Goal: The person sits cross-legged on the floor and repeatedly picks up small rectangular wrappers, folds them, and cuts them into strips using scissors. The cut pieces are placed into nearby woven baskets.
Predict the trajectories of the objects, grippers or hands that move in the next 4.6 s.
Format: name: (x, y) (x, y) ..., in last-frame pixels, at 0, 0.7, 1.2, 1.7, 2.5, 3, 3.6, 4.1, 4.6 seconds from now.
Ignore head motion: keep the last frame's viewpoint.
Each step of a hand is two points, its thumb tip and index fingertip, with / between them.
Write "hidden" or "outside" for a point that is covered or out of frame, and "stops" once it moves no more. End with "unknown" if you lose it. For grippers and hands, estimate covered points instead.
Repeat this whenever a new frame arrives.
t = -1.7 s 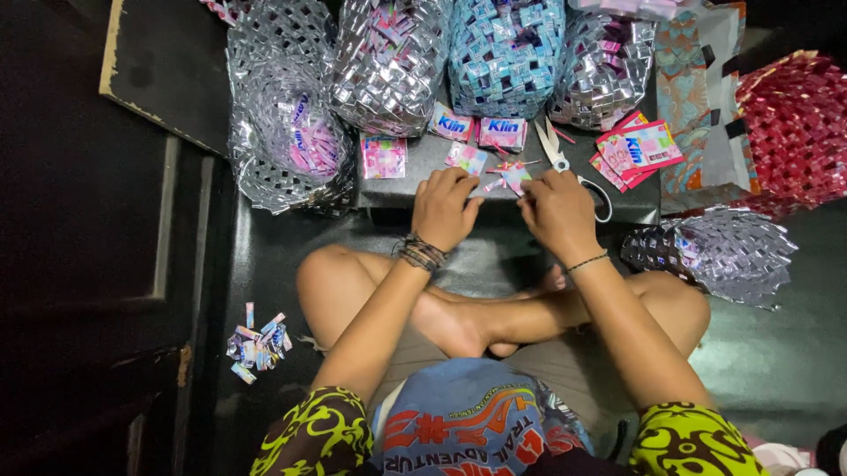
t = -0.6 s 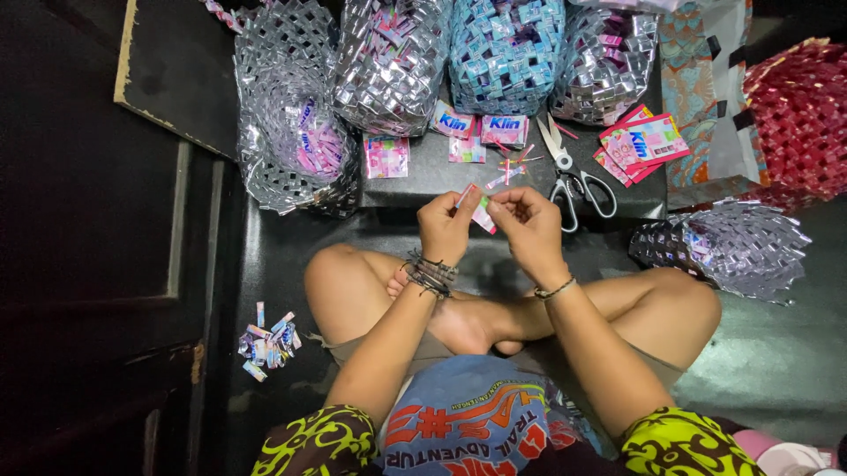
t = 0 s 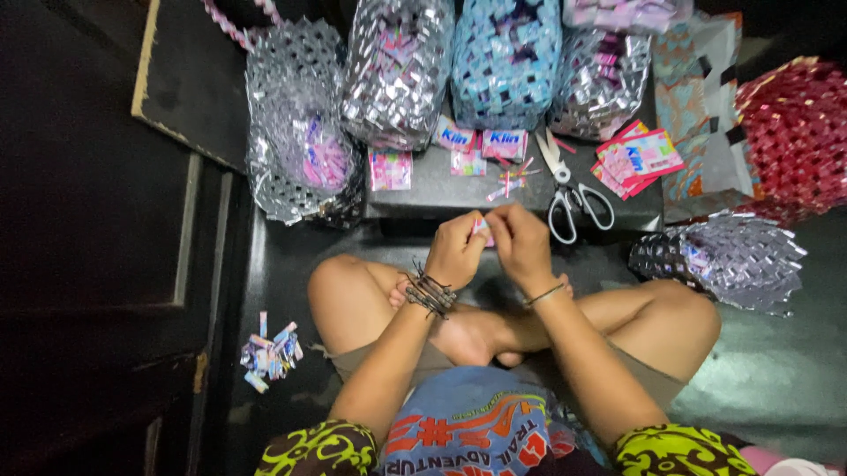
small pink and green wrapper piece: (483, 231) (480, 240) (484, 230) (489, 219) (481, 228) (480, 239) (486, 214) (459, 215) (473, 217)
left hand: (484, 229)/(478, 241) (471, 220)/(481, 229) (470, 218)/(477, 237) (469, 205)/(466, 235) (477, 212)/(464, 239) (478, 211)/(473, 232) (483, 227)/(482, 224) (464, 211)/(467, 208) (480, 218)/(484, 218)
right hand: (490, 216)/(491, 218) (485, 218)/(476, 209) (473, 226)/(467, 219) (519, 198)/(502, 188) (497, 232)/(496, 229) (486, 253)/(492, 256) (490, 226)/(486, 241) (562, 206)/(563, 191) (567, 217)/(582, 185)

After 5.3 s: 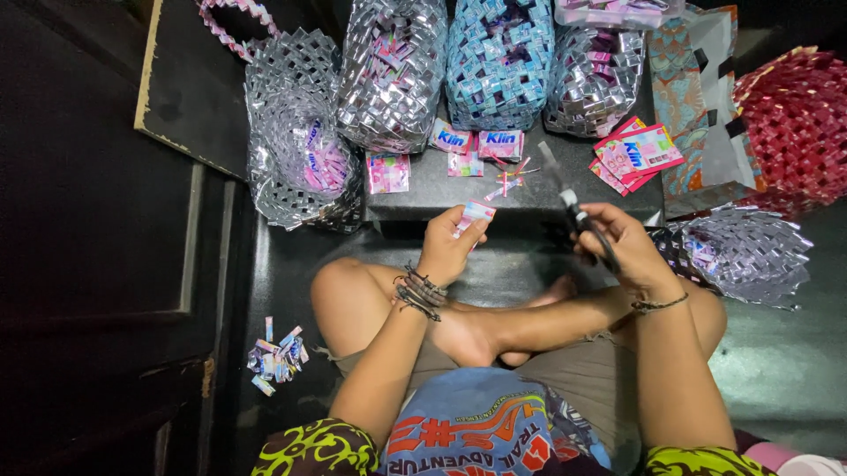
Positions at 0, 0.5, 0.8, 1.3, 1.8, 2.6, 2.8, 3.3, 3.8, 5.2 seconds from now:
small pink and green wrapper piece: (475, 219) (469, 219) (472, 222) (473, 223) (478, 223) (473, 201) (474, 203) (477, 206) (473, 199) (485, 204)
scissors with black and white handles: (574, 209) (530, 246) (530, 245) (533, 246) (532, 243) (540, 227) (536, 230) (532, 230) (542, 219) (561, 192)
left hand: (486, 219)/(485, 223) (481, 221)/(479, 228) (485, 228)/(482, 235) (484, 229)/(484, 235) (492, 229)/(490, 235) (481, 206)/(483, 210) (482, 207)/(483, 212) (485, 212)/(487, 214) (483, 204)/(484, 210) (483, 217)/(495, 195)
right hand: (578, 236)/(579, 209) (538, 285)/(532, 245) (537, 283)/(530, 245) (541, 281)/(533, 249) (538, 277)/(530, 245) (546, 254)/(545, 225) (541, 260)/(538, 229) (538, 257)/(535, 229) (547, 248)/(546, 217) (493, 218)/(501, 204)

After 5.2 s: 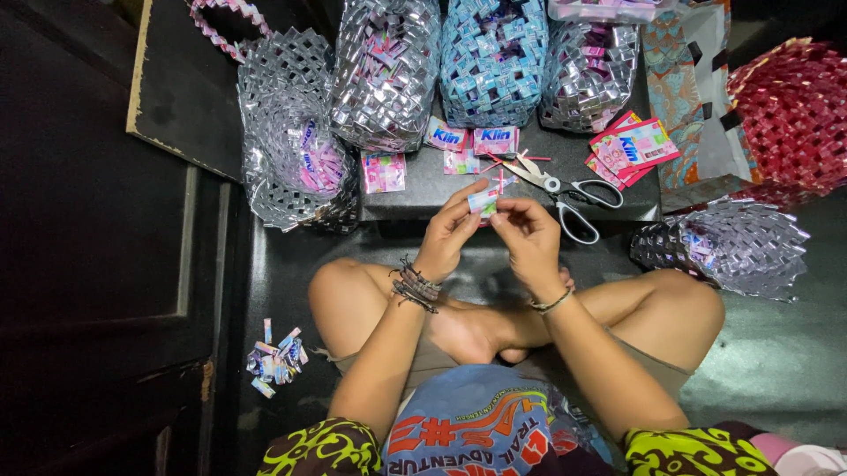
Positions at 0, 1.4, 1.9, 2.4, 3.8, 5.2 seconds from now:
small pink and green wrapper piece: (483, 202) (463, 207) (466, 212) (470, 218) (479, 221) (455, 209)
scissors with black and white handles: (559, 189) (554, 196) (527, 222) (527, 224) (533, 228) (564, 186)
left hand: (481, 215)/(492, 193) (464, 204)/(467, 210) (469, 208)/(472, 218) (469, 212)/(472, 222) (478, 217)/(482, 222) (479, 223)/(464, 211)
right hand: (491, 216)/(499, 202) (568, 226)/(571, 185) (538, 258)/(534, 215) (539, 257)/(533, 218) (540, 257)/(535, 227) (559, 223)/(587, 204)

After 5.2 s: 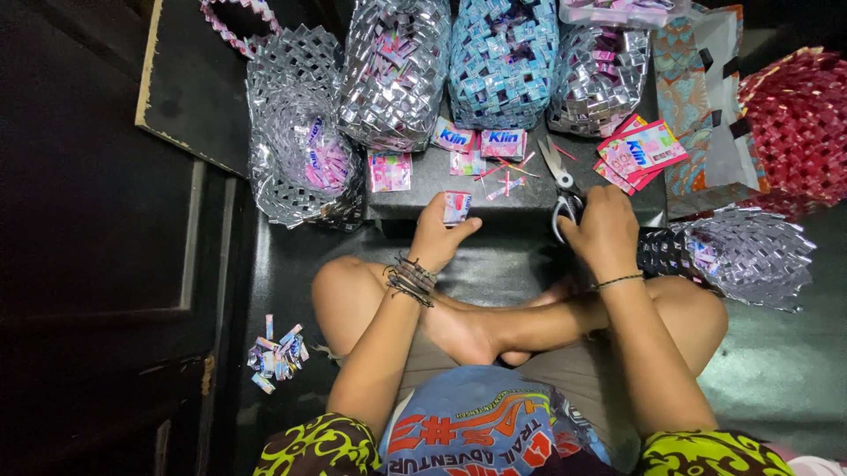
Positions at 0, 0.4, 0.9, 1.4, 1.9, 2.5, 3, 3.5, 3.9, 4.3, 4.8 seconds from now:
small pink and green wrapper piece: (457, 208) (468, 218) (452, 213) (456, 194) (445, 181) (452, 131) (465, 146) stops
bunch of thin pink wrapper trimmings: (508, 177) (508, 177) (508, 177) (508, 177) (508, 177) (508, 177) (508, 177) (508, 177) (508, 177) (519, 202) (524, 202)
left hand: (480, 221)/(465, 209) (466, 221)/(469, 228) (444, 195)/(454, 203) (443, 184)/(454, 197) (433, 175)/(451, 192) (439, 183)/(454, 187) (447, 189)/(456, 191) (491, 211)/(486, 186) (483, 210)/(478, 190) (508, 217)/(512, 210) (519, 217)/(518, 210)
right hand: (560, 224)/(588, 205) (480, 222)/(468, 199) (466, 210)/(478, 211) (451, 217)/(457, 192) (464, 185)/(450, 178) (460, 148)/(459, 142) (515, 170)/(509, 152) (522, 194)/(513, 177) (525, 191)/(517, 183) (537, 200)/(527, 191) (540, 195)/(531, 193)

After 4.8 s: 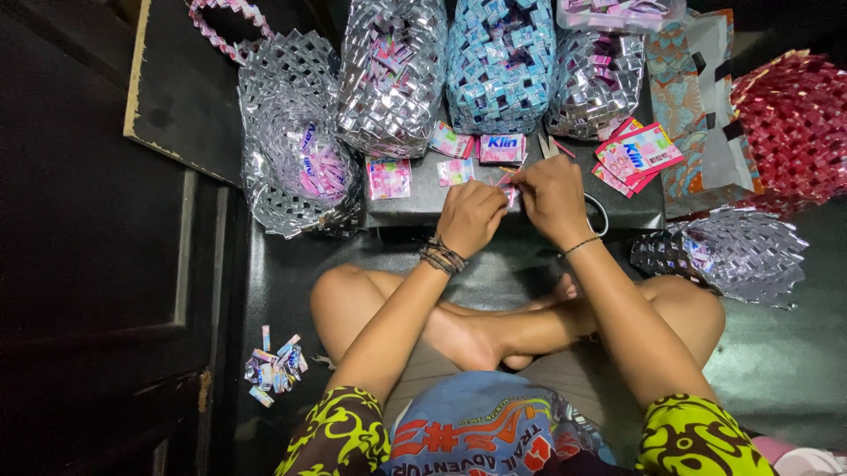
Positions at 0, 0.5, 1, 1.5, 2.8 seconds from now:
left hand: (506, 210)/(505, 202) (493, 196)/(489, 188) (500, 204)/(491, 189) (498, 199)/(496, 190) (483, 207)/(484, 193)
right hand: (526, 187)/(517, 186) (531, 180)/(523, 174) (529, 174)/(518, 164) (527, 195)/(513, 178) (507, 194)/(495, 177)

